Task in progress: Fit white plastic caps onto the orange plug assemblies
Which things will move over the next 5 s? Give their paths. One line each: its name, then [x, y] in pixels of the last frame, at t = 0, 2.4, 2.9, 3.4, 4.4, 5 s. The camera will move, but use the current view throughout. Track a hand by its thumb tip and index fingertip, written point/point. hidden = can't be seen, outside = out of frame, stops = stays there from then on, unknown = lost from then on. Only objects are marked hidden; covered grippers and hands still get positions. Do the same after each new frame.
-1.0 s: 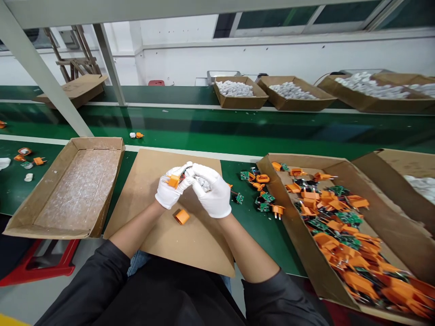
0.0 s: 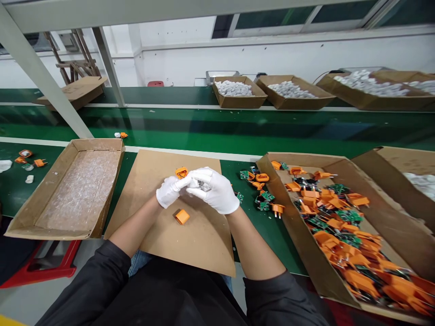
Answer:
orange plug assembly with circuit board: [181, 173] [178, 173] [179, 178] [180, 171] [173, 180] [179, 170]
right hand: [187, 186]/[185, 181] [187, 183]/[183, 170] [186, 191]/[184, 184] [187, 183]/[183, 183] [189, 178]/[185, 169] [186, 183]/[183, 171]

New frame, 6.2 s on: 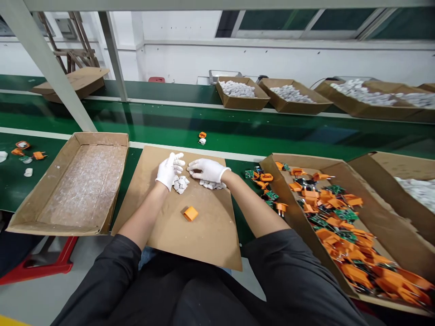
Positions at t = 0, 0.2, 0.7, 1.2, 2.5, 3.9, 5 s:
orange plug assembly with circuit board: [240, 188] [240, 188] [240, 188] [240, 188] [240, 188] [191, 177] [205, 183]
left hand: [174, 151]/[183, 155] [173, 150]/[181, 154] [183, 183]/[191, 171] [199, 182]/[195, 184] unknown
right hand: [192, 171]/[190, 168] [192, 176]/[188, 174] [184, 186]/[181, 185] [198, 179]/[196, 179] [242, 198]/[243, 180] [208, 170]/[202, 159] [206, 173]/[208, 170]

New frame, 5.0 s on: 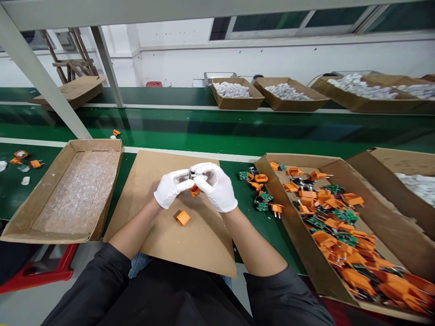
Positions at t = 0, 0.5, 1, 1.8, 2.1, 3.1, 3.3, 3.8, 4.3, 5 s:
orange plug assembly with circuit board: [194, 187] [193, 183] [192, 177] [193, 187] [193, 190] [187, 196] [185, 196] [198, 198] stops
left hand: [196, 182]/[195, 172] [194, 180]/[194, 168] [188, 173]/[190, 161] [188, 173]/[193, 159] [189, 174]/[194, 163] [193, 184]/[190, 191] [189, 181]/[189, 190] [197, 186]/[189, 185] [199, 190]/[195, 177] [197, 186]/[196, 178]
right hand: [192, 177]/[196, 173] [197, 177]/[194, 172] [198, 176]/[194, 165] [194, 180]/[195, 173] [194, 181]/[196, 176] [190, 189]/[184, 182] [193, 187]/[185, 173] [195, 183]/[186, 180] [195, 186]/[190, 170] [194, 179]/[189, 173]

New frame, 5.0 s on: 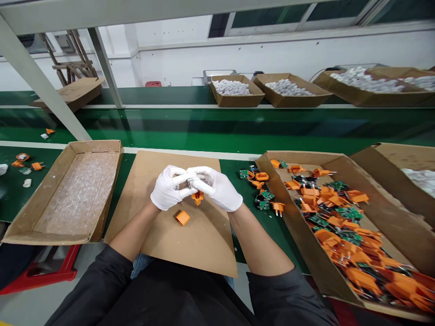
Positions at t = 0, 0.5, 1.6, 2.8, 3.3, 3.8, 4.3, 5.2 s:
orange plug assembly with circuit board: [197, 195] [197, 199] [183, 167] [177, 173] [168, 178] [165, 173] [176, 168] [179, 166]
white plastic cap: [192, 184] [193, 187] [192, 178] hidden [185, 175] hidden hidden [191, 179]
left hand: [195, 186]/[195, 177] [196, 193]/[198, 179] [185, 169]/[194, 186] [194, 178]/[184, 191] [189, 174]/[185, 173] [187, 172]/[184, 177] [192, 181]/[185, 189] [187, 175]/[188, 190]

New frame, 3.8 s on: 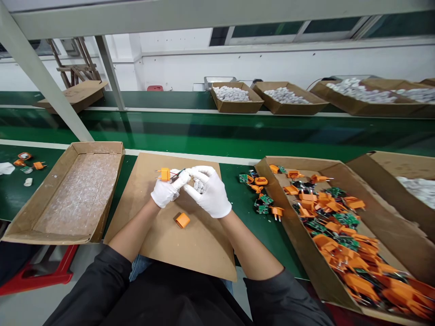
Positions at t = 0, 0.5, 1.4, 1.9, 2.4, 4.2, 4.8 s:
orange plug assembly with circuit board: [167, 175] [178, 171] [181, 168] [182, 171] [179, 173] [169, 178] [175, 177]
left hand: [189, 174]/[186, 179] [194, 183]/[186, 191] [189, 178]/[189, 192] [193, 186]/[189, 198] [188, 180]/[188, 196] [194, 180]/[193, 186] [195, 186]/[182, 192]
right hand: [186, 182]/[184, 173] [185, 186]/[181, 180] [189, 183]/[184, 175] [189, 188]/[185, 184] [187, 189]/[185, 182] [185, 186]/[185, 174] [183, 188]/[181, 186]

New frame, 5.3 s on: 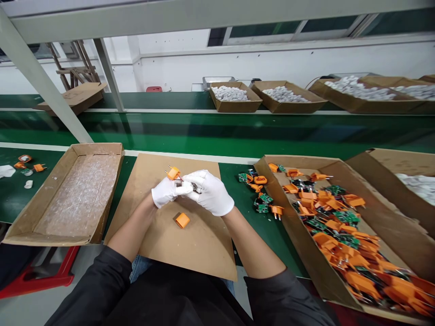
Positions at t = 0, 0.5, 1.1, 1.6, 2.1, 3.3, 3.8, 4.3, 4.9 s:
orange plug assembly with circuit board: [175, 174] [177, 173] [180, 173] [178, 177] [178, 173] [178, 174] [174, 174] [159, 166] [169, 166]
hollow orange plastic housing: [182, 220] [182, 220] [182, 220] [182, 220] [182, 220] [182, 220] [182, 220] [179, 217] [191, 174]
white plastic cap: [187, 187] [189, 185] [192, 182] [190, 186] hidden [189, 186] [180, 177] [172, 170] [179, 174]
left hand: [196, 191]/[183, 192] [193, 183]/[182, 195] [189, 177]/[189, 192] unknown
right hand: [184, 187]/[181, 183] [182, 190]/[179, 179] [188, 183]/[183, 177] [189, 189]/[182, 179] [187, 187]/[181, 180] [185, 187]/[180, 184] [186, 184]/[180, 171] [187, 222]/[177, 214] [191, 182]/[191, 168]

